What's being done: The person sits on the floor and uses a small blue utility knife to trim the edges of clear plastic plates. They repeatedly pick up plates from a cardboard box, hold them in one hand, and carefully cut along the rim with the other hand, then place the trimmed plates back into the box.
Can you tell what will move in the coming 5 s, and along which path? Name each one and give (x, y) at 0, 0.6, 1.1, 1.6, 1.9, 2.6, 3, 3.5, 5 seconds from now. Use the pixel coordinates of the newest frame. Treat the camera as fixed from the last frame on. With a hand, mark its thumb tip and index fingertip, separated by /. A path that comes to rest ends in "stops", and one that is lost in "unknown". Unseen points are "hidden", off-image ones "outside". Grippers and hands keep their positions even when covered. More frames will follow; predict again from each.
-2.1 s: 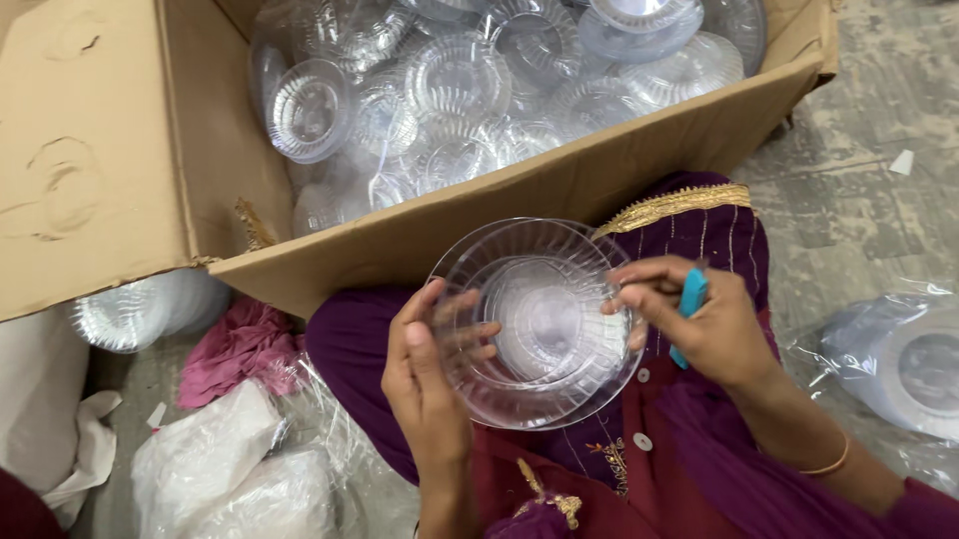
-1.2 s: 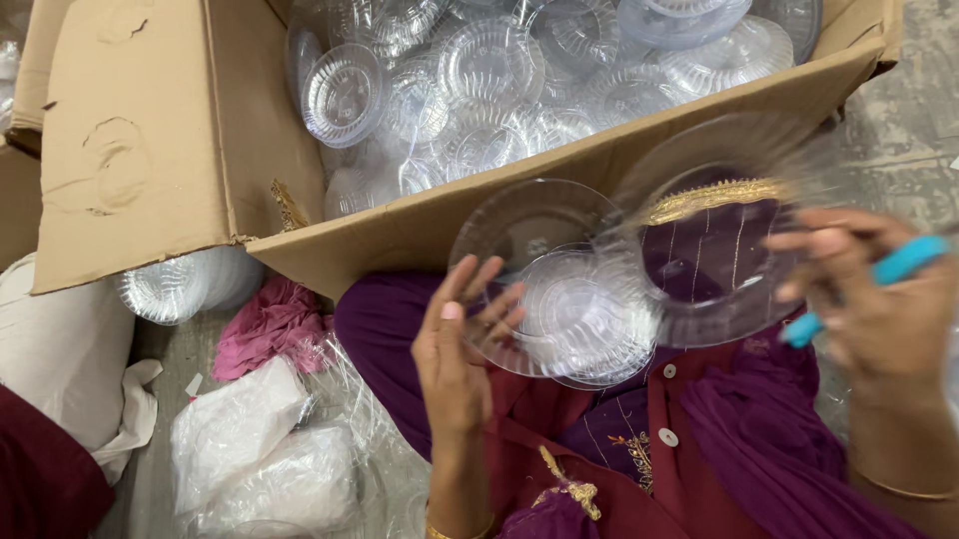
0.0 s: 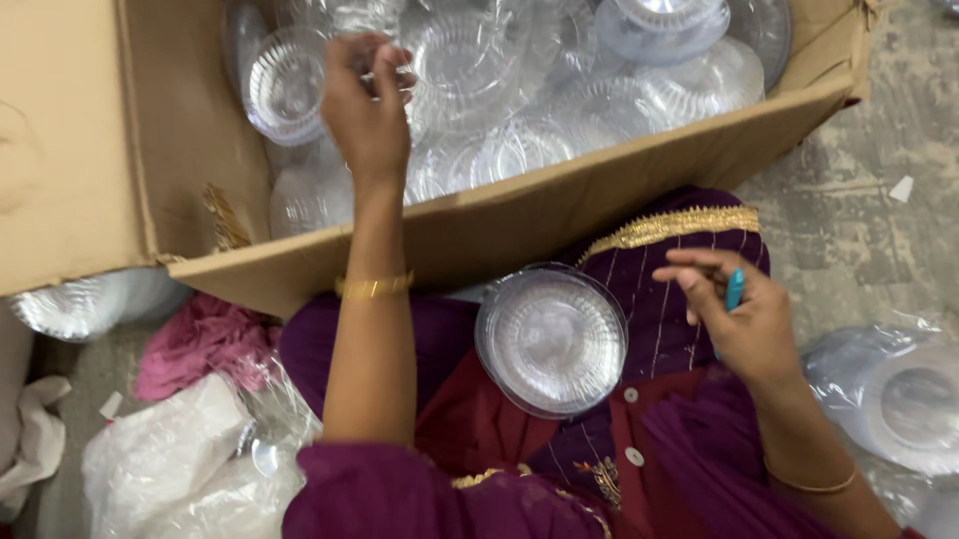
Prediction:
small blue utility knife: (733, 293) (711, 337) (737, 329) (787, 323) (802, 326) (803, 324) (813, 324) (840, 319) (726, 349)
clear plastic plate: (468, 60) (566, 329) (596, 328) (520, 327) (505, 321) (479, 290) (482, 294) (492, 296) (583, 307)
clear plastic plate: (482, 60) (600, 345) (640, 297) (694, 274) (704, 280) (703, 280) (711, 277) (746, 264) (567, 347)
left hand: (386, 38)/(382, 34) (512, 349)/(500, 342) (520, 345)/(511, 309) (437, 332)/(448, 330) (415, 337)/(430, 316) (397, 346)/(383, 312) (400, 348)/(385, 316) (407, 345)/(388, 314) (551, 355)/(544, 300)
right hand: (684, 274)/(675, 257) (648, 329)/(655, 291) (684, 296)/(681, 292) (756, 270)/(732, 269) (816, 260)/(762, 251) (808, 259)/(773, 247) (824, 259)/(788, 246) (865, 256)/(828, 250) (731, 310)/(689, 278)

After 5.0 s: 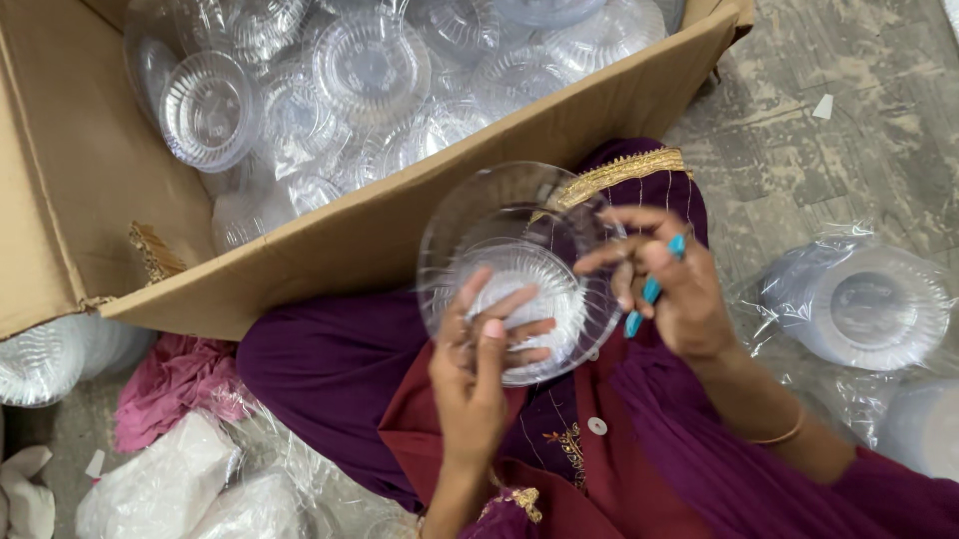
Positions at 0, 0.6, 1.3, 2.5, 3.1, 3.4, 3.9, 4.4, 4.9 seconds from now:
small blue utility knife: (656, 281) (600, 307) (526, 67) (643, 251) (660, 245) (670, 242) (606, 272) (609, 257) (606, 332)
clear plastic plate: (521, 269) (473, 273) (509, 308) hidden hidden hidden hidden hidden hidden
clear plastic plate: hidden hidden hidden (488, 282) (480, 297) (435, 315) (463, 408) (512, 440) (559, 448)
clear plastic plate: hidden hidden hidden (531, 257) (537, 243) (557, 262) (543, 325) (491, 285) (491, 285)
left hand: (493, 320)/(481, 269) (445, 326)/(412, 283) (407, 112)/(398, 91) (408, 314)/(454, 302) (416, 324)/(446, 313) (377, 331)/(370, 292) (381, 384)/(381, 319) (430, 370)/(453, 336) (522, 347)/(549, 367)
right hand: (652, 243)/(614, 222) (565, 351)/(591, 320) (506, 106)/(479, 86) (598, 220)/(599, 219) (613, 215)/(612, 210) (622, 218)/(623, 212) (575, 281)/(578, 247) (597, 256)/(583, 242) (707, 435)/(613, 353)

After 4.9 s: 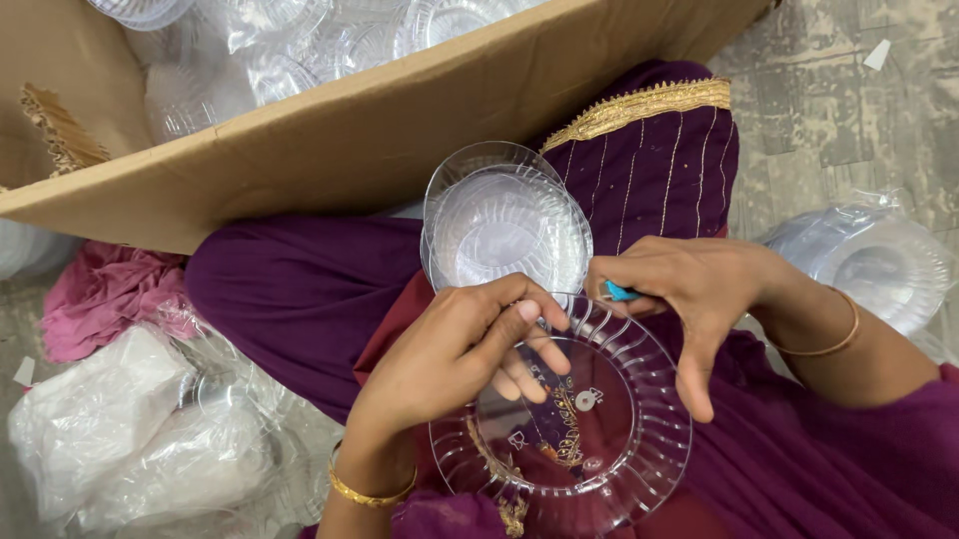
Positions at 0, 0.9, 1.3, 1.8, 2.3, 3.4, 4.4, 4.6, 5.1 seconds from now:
small blue utility knife: (619, 290) (632, 332) (635, 337) (636, 328) (641, 340) (654, 379) (637, 361) (640, 380) (660, 242)
clear plastic plate: (560, 415) (556, 442) (554, 445) (553, 443) (549, 448) (528, 457) (522, 456) (519, 459) (506, 230)
left hand: (531, 302)/(556, 325) (532, 334)/(556, 351) (533, 336)/(556, 352) (522, 341)/(548, 354) (523, 344)/(550, 358) (493, 358)/(524, 368) (471, 360)/(501, 366) (461, 363)/(493, 371) (338, 360)/(390, 170)
right hand: (715, 412)/(622, 313) (716, 454)/(625, 336) (717, 455)/(636, 344) (719, 467)/(628, 341) (723, 470)/(639, 349) (695, 477)/(646, 374) (705, 509)/(637, 371) (688, 501)/(637, 380) (617, 205)/(598, 208)

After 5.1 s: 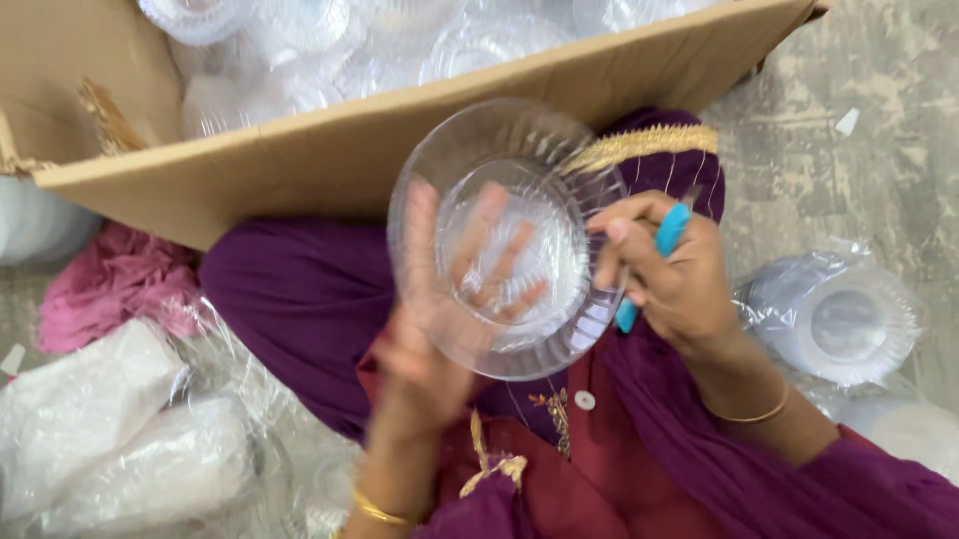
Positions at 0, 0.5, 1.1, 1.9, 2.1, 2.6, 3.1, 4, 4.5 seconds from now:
small blue utility knife: (653, 262) (669, 268) (703, 224) (660, 261) (644, 266) (711, 132) outside (506, 10) (655, 168)
clear plastic plate: (512, 240) (503, 233) (558, 236) (520, 219) (509, 210) (514, 268) (528, 267) stops
clear plastic plate: hidden hidden hidden hidden hidden hidden hidden (499, 78) (504, 129)
clear plastic plate: hidden hidden hidden hidden hidden hidden hidden (508, 71) (514, 117)
left hand: (362, 326)/(414, 174) (491, 281)/(475, 203) (539, 282)/(530, 205) (510, 269)/(492, 195) (509, 270)/(486, 202) (594, 280)/(593, 220) (445, 329)/(459, 295) (439, 345)/(450, 335) (406, 213)/(454, 173)
right hand: (615, 226)/(598, 229) (642, 321)/(635, 264) (665, 354)/(693, 240) (635, 308)/(628, 257) (623, 294)/(617, 255) (683, 89)/(703, 99) outside (504, 74)/(507, 32) (600, 149)/(589, 135)

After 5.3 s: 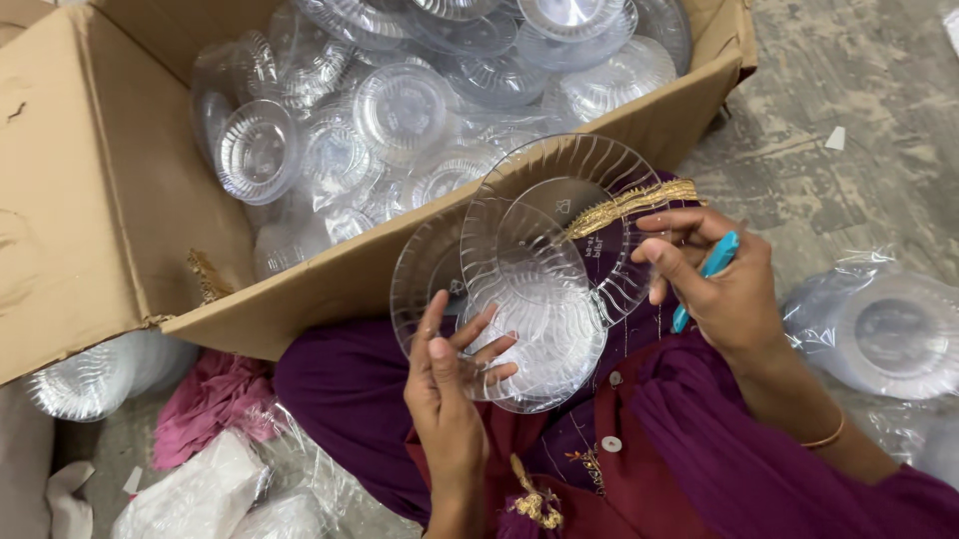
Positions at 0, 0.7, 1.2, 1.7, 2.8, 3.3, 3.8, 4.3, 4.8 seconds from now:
small blue utility knife: (706, 277) (676, 272) (644, 305) (654, 317) (637, 377) (650, 394) (665, 411) (698, 445) (658, 363)
clear plastic plate: (491, 299) (447, 302) (487, 309) (509, 299) (589, 502) (581, 506) (581, 519) (567, 519) (545, 451)
clear plastic plate: (566, 240) (532, 326) stops
left hand: (434, 340)/(442, 296) (346, 391)/(394, 303) (365, 400)/(426, 301) (427, 346)/(400, 305) (583, 388)/(599, 387) (564, 401)/(586, 389) (559, 408)/(581, 396) (544, 407)/(563, 396) (517, 356)/(527, 330)
right hand: (653, 246)/(647, 225) (640, 274)/(637, 252) (591, 288)/(573, 276) (621, 301)/(607, 294) (764, 497)/(641, 391) (764, 512)/(668, 398) (762, 523)/(671, 409) (739, 517)/(713, 432) (609, 378)/(579, 333)

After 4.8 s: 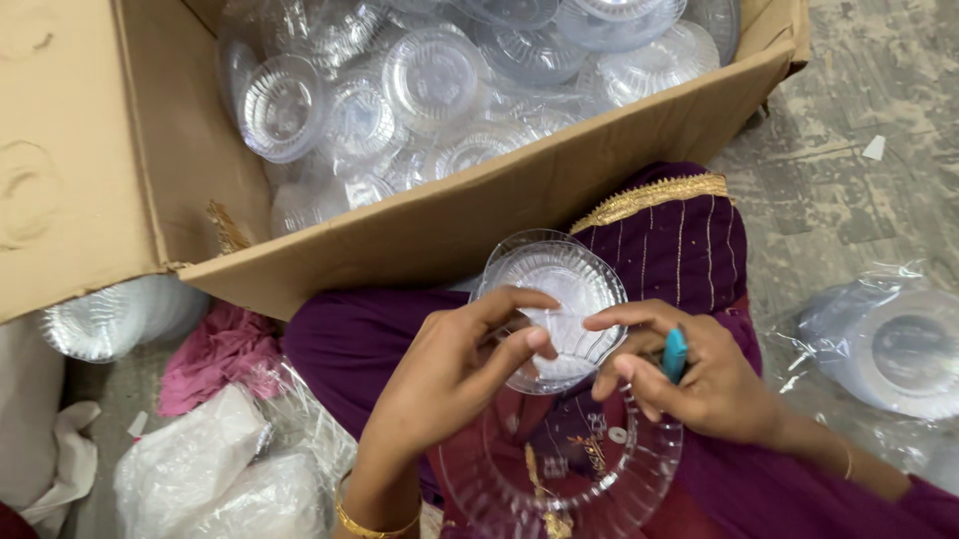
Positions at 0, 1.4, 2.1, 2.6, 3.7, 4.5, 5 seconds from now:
small blue utility knife: (674, 356) (651, 388) (659, 403) (673, 251) (618, 165) (732, 276) (848, 258)
clear plastic plate: (554, 431) (568, 491) (562, 496) (516, 355) hidden hidden hidden
clear plastic plate: hidden hidden hidden hidden (500, 178) (488, 259) (478, 267)
pair of clear plastic plates: hidden hidden hidden hidden (518, 173) (617, 267) (710, 220)
left hand: (537, 335)/(548, 310) (564, 383)/(576, 408) (553, 386)/(564, 410) (499, 299)/(509, 287) (441, 147)/(418, 126) (426, 302)/(434, 270) (419, 311)/(423, 278)
right hand: (623, 367)/(596, 319) (737, 513)/(636, 390) (727, 513)/(670, 409) (641, 260)/(649, 264) (582, 154)/(586, 120) (698, 240)/(693, 232) (821, 207)/(823, 203)

